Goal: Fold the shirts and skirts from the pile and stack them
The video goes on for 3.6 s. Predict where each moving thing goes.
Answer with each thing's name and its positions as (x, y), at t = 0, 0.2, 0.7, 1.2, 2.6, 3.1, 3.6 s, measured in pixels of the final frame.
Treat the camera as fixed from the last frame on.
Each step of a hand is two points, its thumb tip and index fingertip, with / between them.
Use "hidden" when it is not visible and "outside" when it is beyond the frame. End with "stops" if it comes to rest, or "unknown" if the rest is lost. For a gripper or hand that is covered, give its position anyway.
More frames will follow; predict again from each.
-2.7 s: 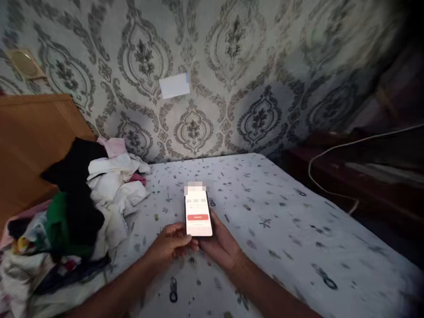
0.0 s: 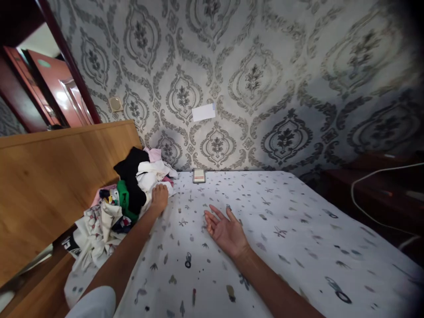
white garment: (163, 191) (164, 191) (163, 177) (177, 162) (180, 199) (161, 189) (161, 186)
left hand: (168, 194)/(170, 190) (168, 192)/(166, 188) (157, 160)/(156, 161) (168, 147)/(166, 148) (153, 161)/(153, 160) (150, 152)/(150, 152) unknown
right hand: (222, 207)/(211, 204) (221, 207)/(211, 205) (222, 207)/(211, 205) (221, 207)/(211, 206) (180, 202)/(180, 201) (164, 200)/(163, 193) (164, 211)/(161, 193)

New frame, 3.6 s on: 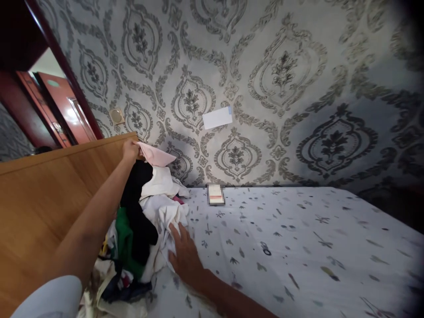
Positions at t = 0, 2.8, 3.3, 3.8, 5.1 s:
pink cartoon-print T-shirt: hidden (298, 170) (310, 272) outside (300, 300)

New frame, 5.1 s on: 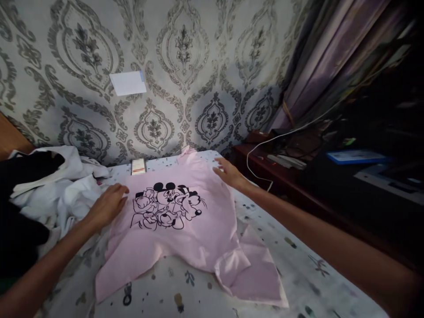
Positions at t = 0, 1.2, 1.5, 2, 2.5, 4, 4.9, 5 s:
pink cartoon-print T-shirt: (182, 216) (173, 229) (175, 230) (172, 234) (178, 227) (181, 231) stops
left hand: (126, 195)/(128, 195) (134, 290)/(128, 297) (241, 200)/(240, 207) (227, 193)/(230, 194) (238, 192)/(240, 191) unknown

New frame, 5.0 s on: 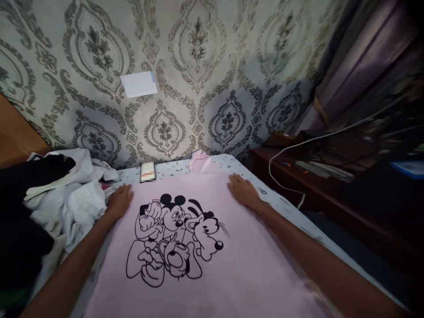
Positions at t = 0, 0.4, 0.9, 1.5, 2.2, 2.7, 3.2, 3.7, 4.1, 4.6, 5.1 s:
pink cartoon-print T-shirt: (192, 247) (192, 247) (192, 247) (190, 235) (201, 240) (197, 248) (193, 249) (191, 245) (192, 243) (192, 247) (191, 248)
left hand: (133, 191)/(132, 186) (127, 186)/(125, 187) (176, 191)/(178, 187) (201, 166)/(206, 164) (212, 156)/(217, 157) (210, 199)/(221, 192) (142, 198)/(140, 190) (134, 198)/(135, 192) (135, 198)/(135, 192) (132, 189)/(134, 182) (127, 188)/(127, 189)
right hand: (227, 184)/(227, 178) (230, 183)/(229, 177) (209, 188)/(207, 180) (220, 182)/(218, 177) (220, 182)/(218, 178) (221, 199)/(215, 178) (220, 191)/(222, 198) (204, 160)/(207, 152) (213, 178)/(207, 173) (211, 161)/(206, 159) (226, 150)/(221, 151)

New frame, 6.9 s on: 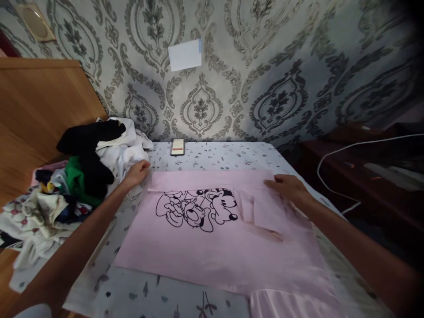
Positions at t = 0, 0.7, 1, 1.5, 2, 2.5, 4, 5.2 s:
pink cartoon-print T-shirt: (219, 230) (217, 221) (217, 226) (215, 227) (214, 229) (212, 217) (212, 217) (217, 229)
left hand: (147, 169)/(150, 167) (152, 172)/(155, 167) (152, 173)/(155, 170) (162, 186)/(163, 190) (167, 185)/(167, 189) (171, 181)/(171, 172) (167, 180)/(167, 170) (287, 261)/(295, 273)

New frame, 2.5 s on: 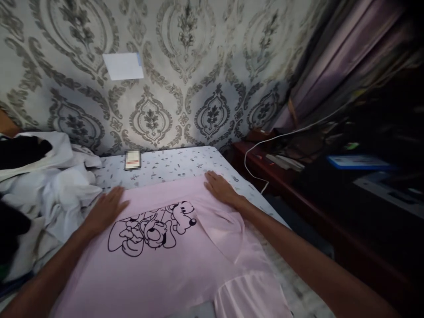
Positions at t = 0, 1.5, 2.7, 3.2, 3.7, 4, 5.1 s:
pink cartoon-print T-shirt: (176, 243) (176, 243) (179, 242) (184, 246) stops
left hand: (127, 202)/(127, 191) (122, 201)/(122, 190) (234, 252)/(240, 260) (249, 273)/(252, 271) (188, 179)/(184, 180) (182, 194)/(173, 191) (166, 214)/(168, 182)
right hand: (205, 184)/(204, 175) (208, 178)/(206, 172) (222, 183)/(215, 183) (222, 183)/(215, 188) (224, 181)/(215, 190) (217, 193)/(214, 190) (221, 187)/(225, 192)

